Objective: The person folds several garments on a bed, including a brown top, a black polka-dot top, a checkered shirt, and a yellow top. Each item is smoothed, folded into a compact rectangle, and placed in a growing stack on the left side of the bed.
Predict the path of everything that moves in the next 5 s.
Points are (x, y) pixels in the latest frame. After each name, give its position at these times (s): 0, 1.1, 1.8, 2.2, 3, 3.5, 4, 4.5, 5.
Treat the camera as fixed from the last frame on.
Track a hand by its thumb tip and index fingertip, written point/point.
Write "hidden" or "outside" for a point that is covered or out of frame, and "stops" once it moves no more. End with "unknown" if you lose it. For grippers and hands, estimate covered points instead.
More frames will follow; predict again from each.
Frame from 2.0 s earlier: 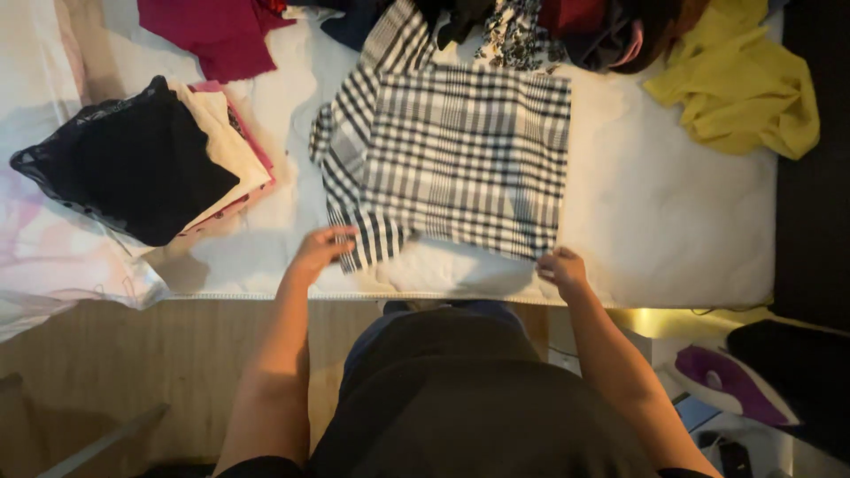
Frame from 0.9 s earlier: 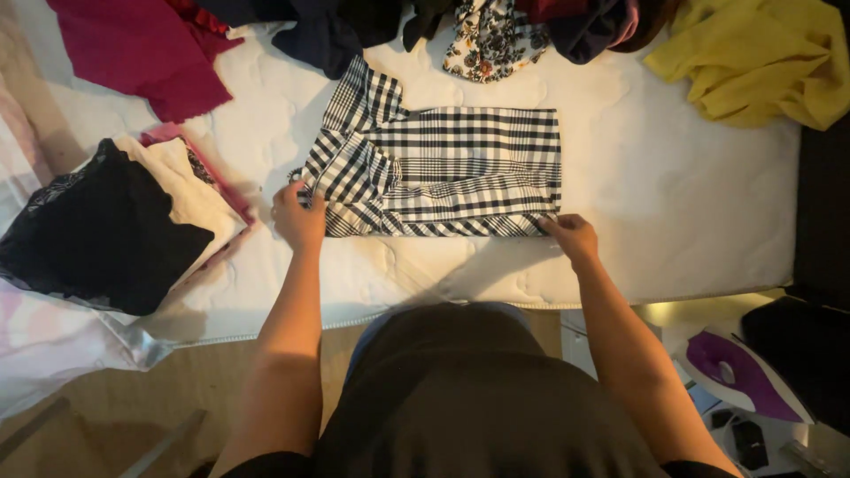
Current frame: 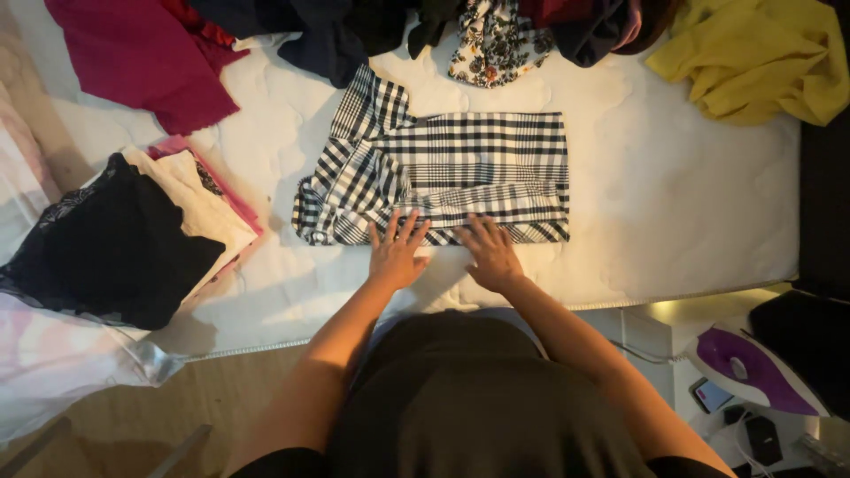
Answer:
black and white checkered shirt: (436, 177) (438, 188) (435, 197) (431, 196) (422, 202) (422, 200) (430, 197) (422, 203) (409, 214)
left hand: (427, 259)/(431, 222) (367, 121)/(344, 101) (349, 218)/(358, 213) (382, 216)/(391, 206) (384, 219)/(388, 184) (395, 222)/(388, 189) (377, 218)/(366, 197) (463, 228)/(460, 205) (478, 241)/(471, 207)
right hand: (470, 263)/(460, 226) (538, 149)/(530, 116) (542, 229)/(535, 214) (537, 217)/(539, 206) (549, 176)/(565, 166) (529, 194)/(565, 169) (553, 202)/(554, 204) (523, 206)/(532, 194) (505, 233)/(508, 222)

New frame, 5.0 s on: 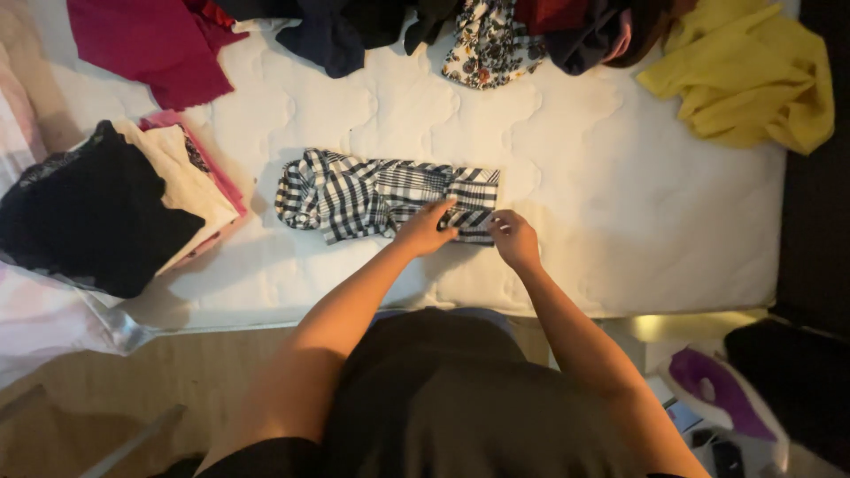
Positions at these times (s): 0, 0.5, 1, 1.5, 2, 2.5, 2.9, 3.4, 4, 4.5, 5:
black and white checkered shirt: (390, 198) (379, 201) (371, 188) (357, 192) (349, 200) (354, 187) (376, 212) (387, 230) (442, 234) (445, 236) (392, 208)
left hand: (457, 231)/(454, 197) (474, 256)/(456, 219) (350, 216)/(346, 206) (314, 205)/(291, 196) (294, 194)/(275, 191) (304, 182)/(306, 193) (310, 213)/(321, 225) (358, 224)/(343, 218) (412, 222)/(397, 202) (422, 223)/(420, 215) (354, 216)/(355, 205)
right hand: (486, 226)/(491, 215) (458, 233)/(466, 213) (390, 245)/(388, 201) (344, 232)/(351, 201) (323, 225)/(327, 179) (337, 227)/(338, 186) (382, 210)/(387, 211) (399, 248)/(409, 229) (457, 269)/(469, 252) (466, 259)/(467, 254) (416, 211)/(408, 197)

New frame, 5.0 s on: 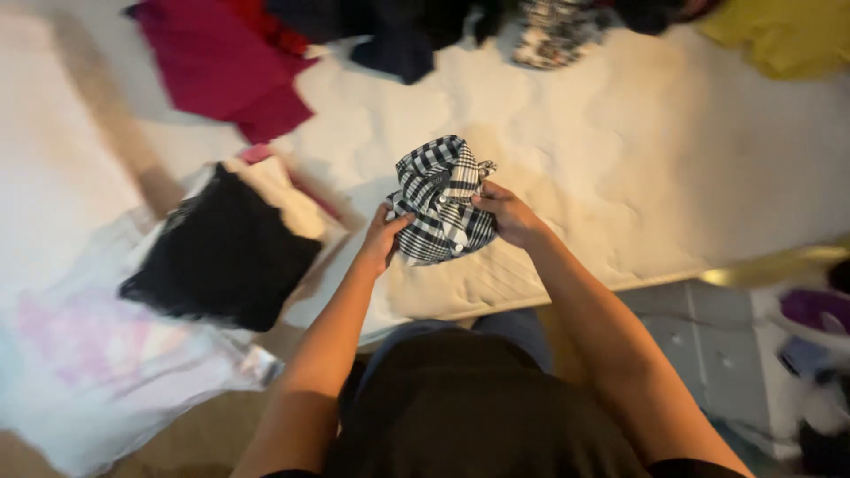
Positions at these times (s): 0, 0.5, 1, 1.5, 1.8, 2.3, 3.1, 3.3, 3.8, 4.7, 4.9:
black and white checkered shirt: (442, 202) (353, 182) (357, 178) (350, 179) stops
yellow top: (784, 35) (784, 35) (784, 35) (784, 35) (784, 35) (784, 35) (784, 35) (784, 35) (784, 35) (784, 70) (680, 129)
left hand: (410, 215)/(408, 204) (335, 210)/(310, 200) (342, 204)/(314, 196) (315, 191)/(299, 181) (344, 191)/(318, 166) (371, 230)/(367, 194) (561, 230)/(569, 209) (632, 207)/(640, 185) (711, 83)/(718, 54) (594, 193)/(586, 194) (520, 216)/(518, 216)
right hand: (474, 199)/(462, 186) (380, 177)/(374, 154) (379, 188)/(382, 156) (370, 170)/(370, 154) (375, 182)/(369, 147) (438, 236)/(432, 204) (626, 246)/(624, 226) (687, 224)/(685, 212) (799, 65)/(810, 52) (607, 223)/(601, 212) (661, 197)/(684, 180)

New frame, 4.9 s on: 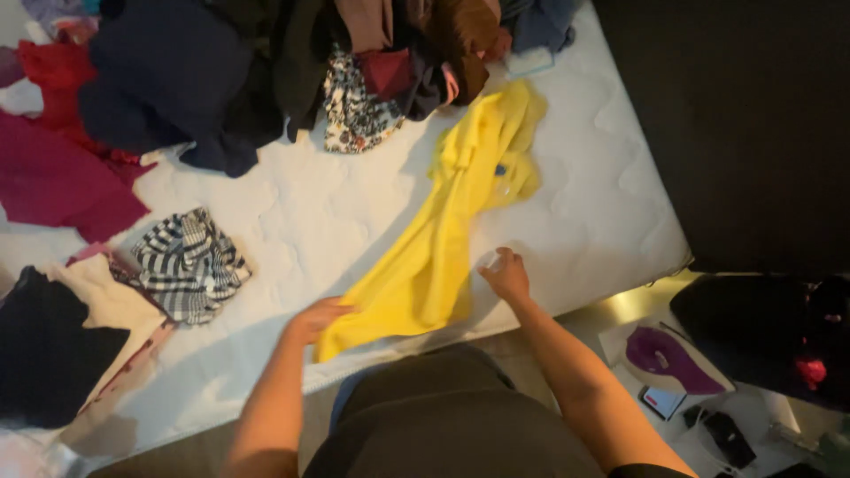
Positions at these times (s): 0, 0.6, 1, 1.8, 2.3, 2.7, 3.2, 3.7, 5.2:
yellow top: (445, 226) (359, 281) (352, 297) (371, 305) (359, 260) (358, 403) (362, 249) (373, 213) (390, 204)
left hand: (355, 308)/(359, 306) (346, 297)/(335, 284) (371, 289)/(362, 283) (344, 263)/(348, 248) (261, 273)/(243, 255) outside/(128, 450) (212, 183)/(180, 150) (303, 317)/(292, 315) (132, 195)/(159, 175)
right hand: (479, 271)/(496, 253) (446, 297)/(450, 289) (391, 281)/(397, 288) (422, 290)/(405, 268) (534, 227)/(525, 223) (644, 326)/(642, 307) (492, 163)/(492, 133) (489, 284)/(499, 286) (622, 203)/(625, 191)

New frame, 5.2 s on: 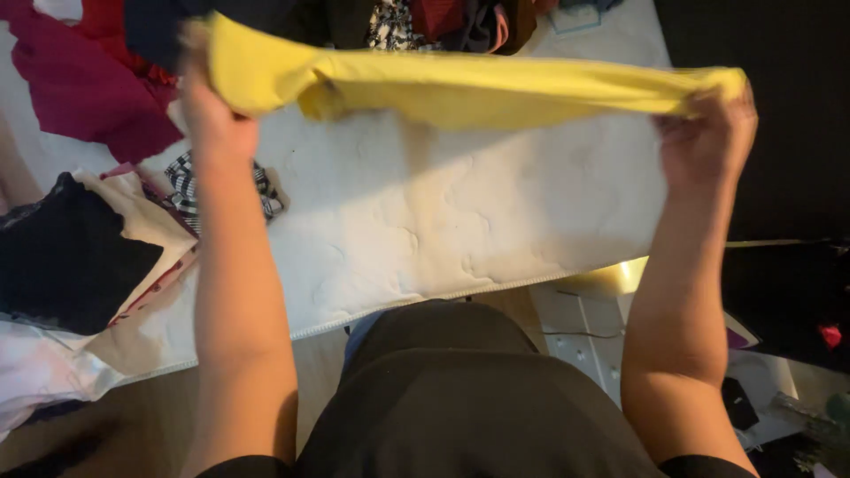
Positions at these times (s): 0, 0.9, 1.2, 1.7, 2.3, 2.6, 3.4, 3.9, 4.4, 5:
yellow top: (458, 88) (450, 195) (435, 152) (439, 85) (436, 202) (430, 199) (429, 162) (429, 160) (440, 212) (396, 23)
left hand: (196, 48)/(222, 34) (353, 306)/(346, 312) (287, 170)/(301, 168) (200, 163)/(198, 120) (341, 322)/(339, 315) (316, 290)/(326, 292) (328, 221)/(312, 218) (307, 186)/(302, 187) (324, 291)/(323, 291) (176, 76)/(149, 54)
right hand: (702, 108)/(704, 97) (553, 298)/(556, 301) (588, 194)/(586, 193) (684, 135)/(690, 115) (551, 286)/(551, 289) (563, 268)/(566, 267) (560, 223)/(564, 220) (565, 205)/(568, 209) (577, 249)/(577, 250) (676, 20)/(690, 10)

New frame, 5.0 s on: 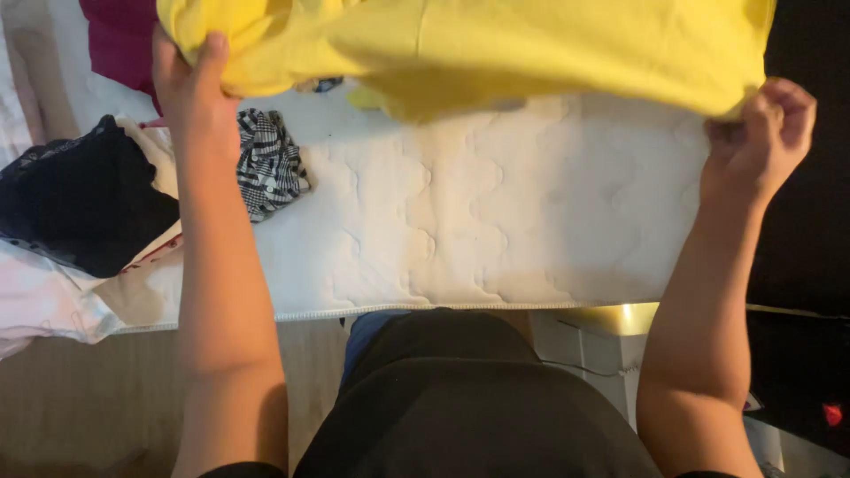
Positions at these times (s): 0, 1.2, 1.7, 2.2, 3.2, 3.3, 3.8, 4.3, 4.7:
yellow top: (465, 46) (441, 194) (455, 181) (477, 169) (456, 166) (455, 168) (454, 177) (452, 180) (444, 177)
left hand: (224, 51)/(201, 20) (352, 187)/(345, 175) (354, 112)/(343, 101) (399, 91)/(364, 65) (371, 176)/(349, 157) (370, 179)/(351, 166) (347, 167)/(350, 160) (342, 225)/(313, 206) (304, 230)/(294, 216)
right hand: (746, 107)/(764, 101) (546, 216)/(546, 210) (566, 165)/(572, 175) (602, 132)/(614, 126) (548, 219)/(554, 197) (549, 220)/(554, 199) (558, 210)/(563, 203) (580, 233)/(603, 230) (583, 238)/(592, 242)

